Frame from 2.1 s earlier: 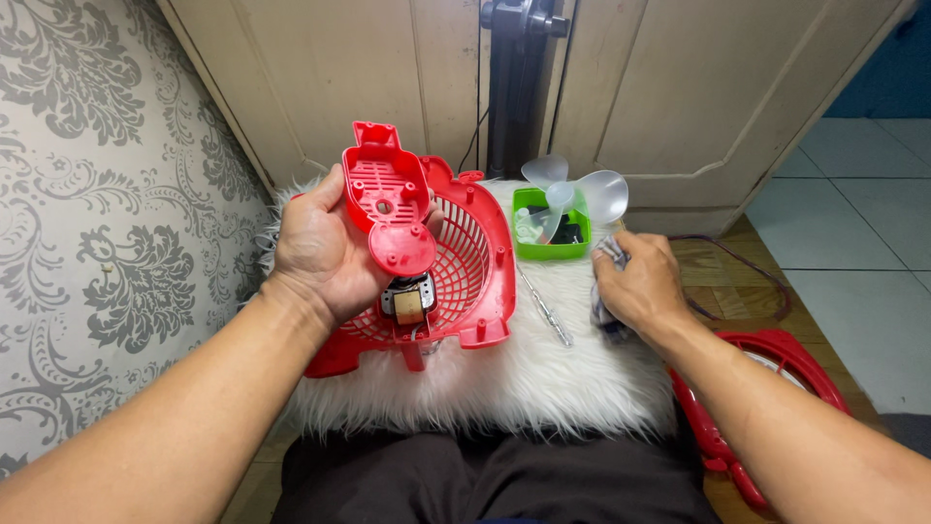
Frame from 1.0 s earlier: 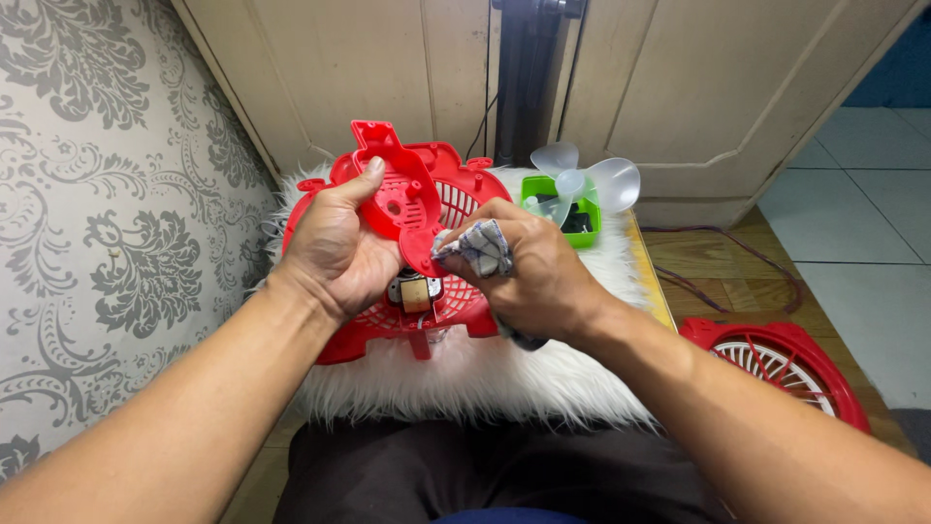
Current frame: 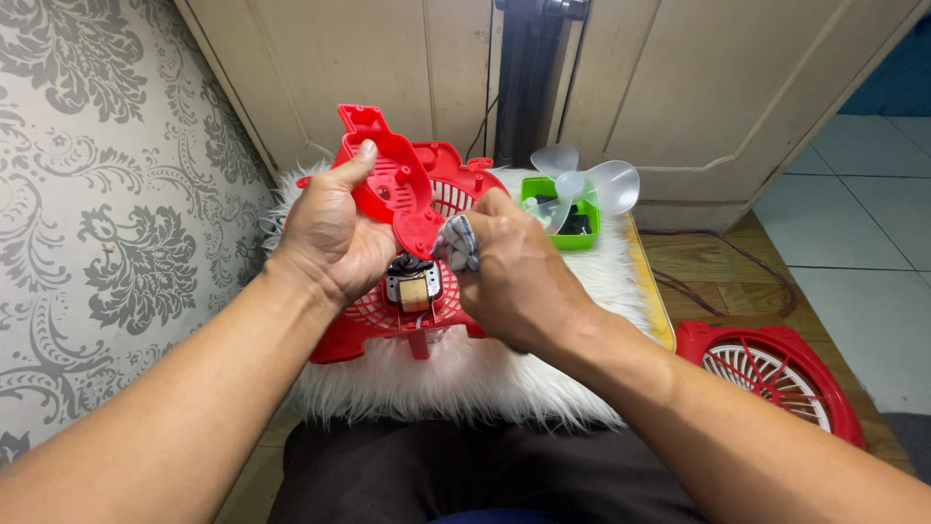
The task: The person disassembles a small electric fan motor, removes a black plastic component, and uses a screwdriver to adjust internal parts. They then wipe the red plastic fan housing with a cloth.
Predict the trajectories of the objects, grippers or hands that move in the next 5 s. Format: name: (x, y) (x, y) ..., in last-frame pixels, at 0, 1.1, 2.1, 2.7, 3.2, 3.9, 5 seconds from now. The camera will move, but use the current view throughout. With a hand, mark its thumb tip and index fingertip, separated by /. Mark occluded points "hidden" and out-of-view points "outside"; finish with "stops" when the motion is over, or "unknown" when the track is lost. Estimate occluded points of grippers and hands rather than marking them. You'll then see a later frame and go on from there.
red plastic motor cover: (391, 183) (374, 164) (415, 201) (396, 196) (414, 223) (420, 202) (431, 218)
gray and white checked cloth: (460, 245) (470, 218) (445, 248) (452, 226) (452, 252) (454, 257) (478, 245)
left hand: (367, 140)/(401, 134) (399, 169)/(412, 156) (397, 143)/(464, 174) (367, 137)/(443, 154) (413, 158)/(467, 200) (407, 163)/(475, 182) (437, 148)/(471, 143)
right hand: (460, 256)/(458, 249) (458, 225)/(446, 216) (444, 261)/(417, 233) (416, 251)/(417, 222) (433, 264)/(437, 264) (421, 203)/(415, 210) (439, 188)/(427, 194)

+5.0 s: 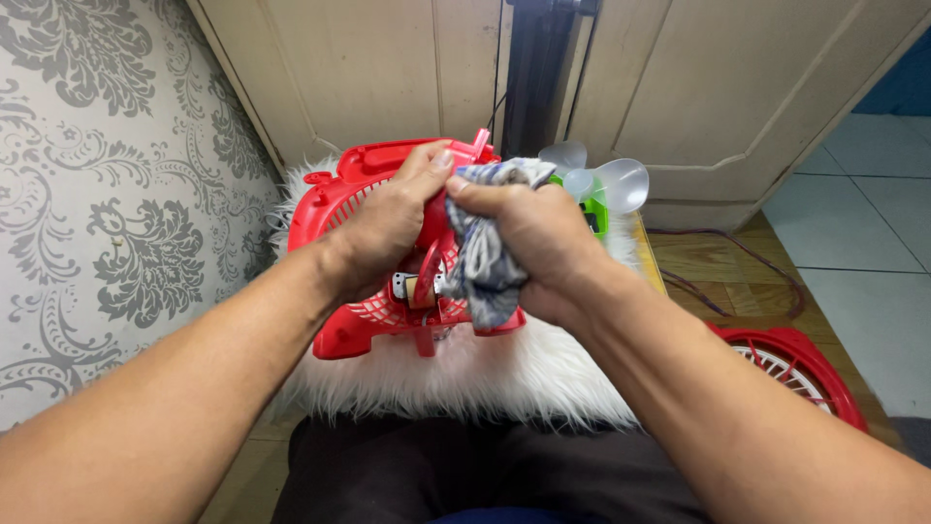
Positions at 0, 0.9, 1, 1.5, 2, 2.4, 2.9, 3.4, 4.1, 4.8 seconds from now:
red plastic motor cover: (438, 218) (436, 230) (431, 248) (411, 258) (388, 146) (391, 200) (411, 232) (410, 236) (426, 241) (426, 239)
gray and white checked cloth: (486, 245) (459, 242) (475, 241) (501, 276) (516, 251) (478, 184) (476, 206) (443, 218) (485, 189) (510, 196)
left hand: (445, 148)/(479, 143) (443, 175)/(471, 215) (439, 194)/(467, 221) (417, 205)/(453, 229) (380, 86)/(416, 112) (391, 149)/(428, 173) (409, 160)/(457, 188) (423, 177)/(450, 215) (418, 174)/(467, 185) (434, 177)/(473, 203)
right hand: (447, 188)/(435, 193) (484, 253)/(469, 240) (487, 261)/(482, 253) (470, 297)/(443, 287) (479, 259)/(468, 229) (461, 197)/(459, 167) (437, 192)/(435, 196) (441, 230)/(420, 207) (476, 197)/(467, 181) (475, 206)/(475, 163)

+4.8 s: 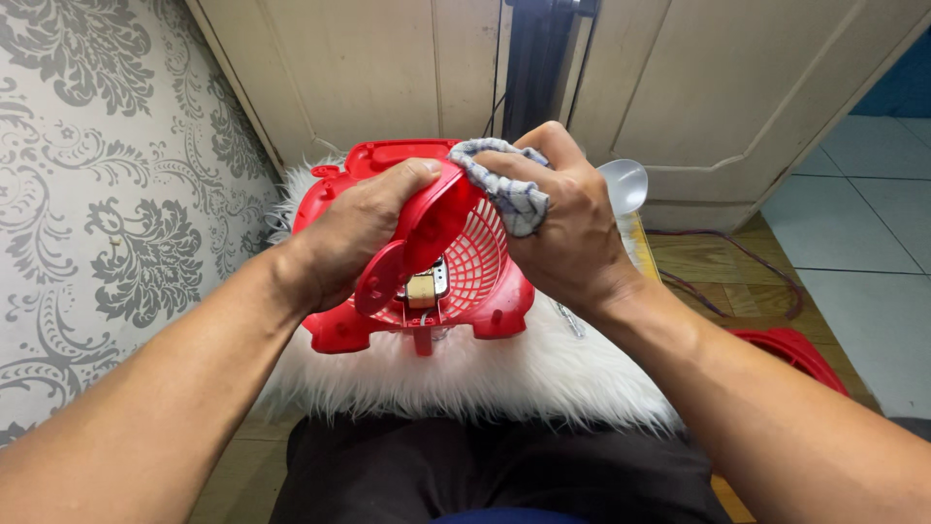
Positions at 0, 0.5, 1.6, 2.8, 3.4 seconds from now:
red plastic motor cover: (423, 233) (415, 233) (381, 238) (424, 230) (423, 246)
gray and white checked cloth: (508, 189) (555, 175) (549, 201) (476, 220) (483, 246)
left hand: (431, 170)/(471, 196) (424, 167)/(467, 198) (375, 181)/(449, 249) (415, 165)/(461, 186) (424, 181)/(464, 204)
right hand: (472, 199)/(472, 156) (517, 173)/(512, 144) (505, 169)/(485, 170) (474, 230)/(462, 206) (466, 257)/(459, 256)

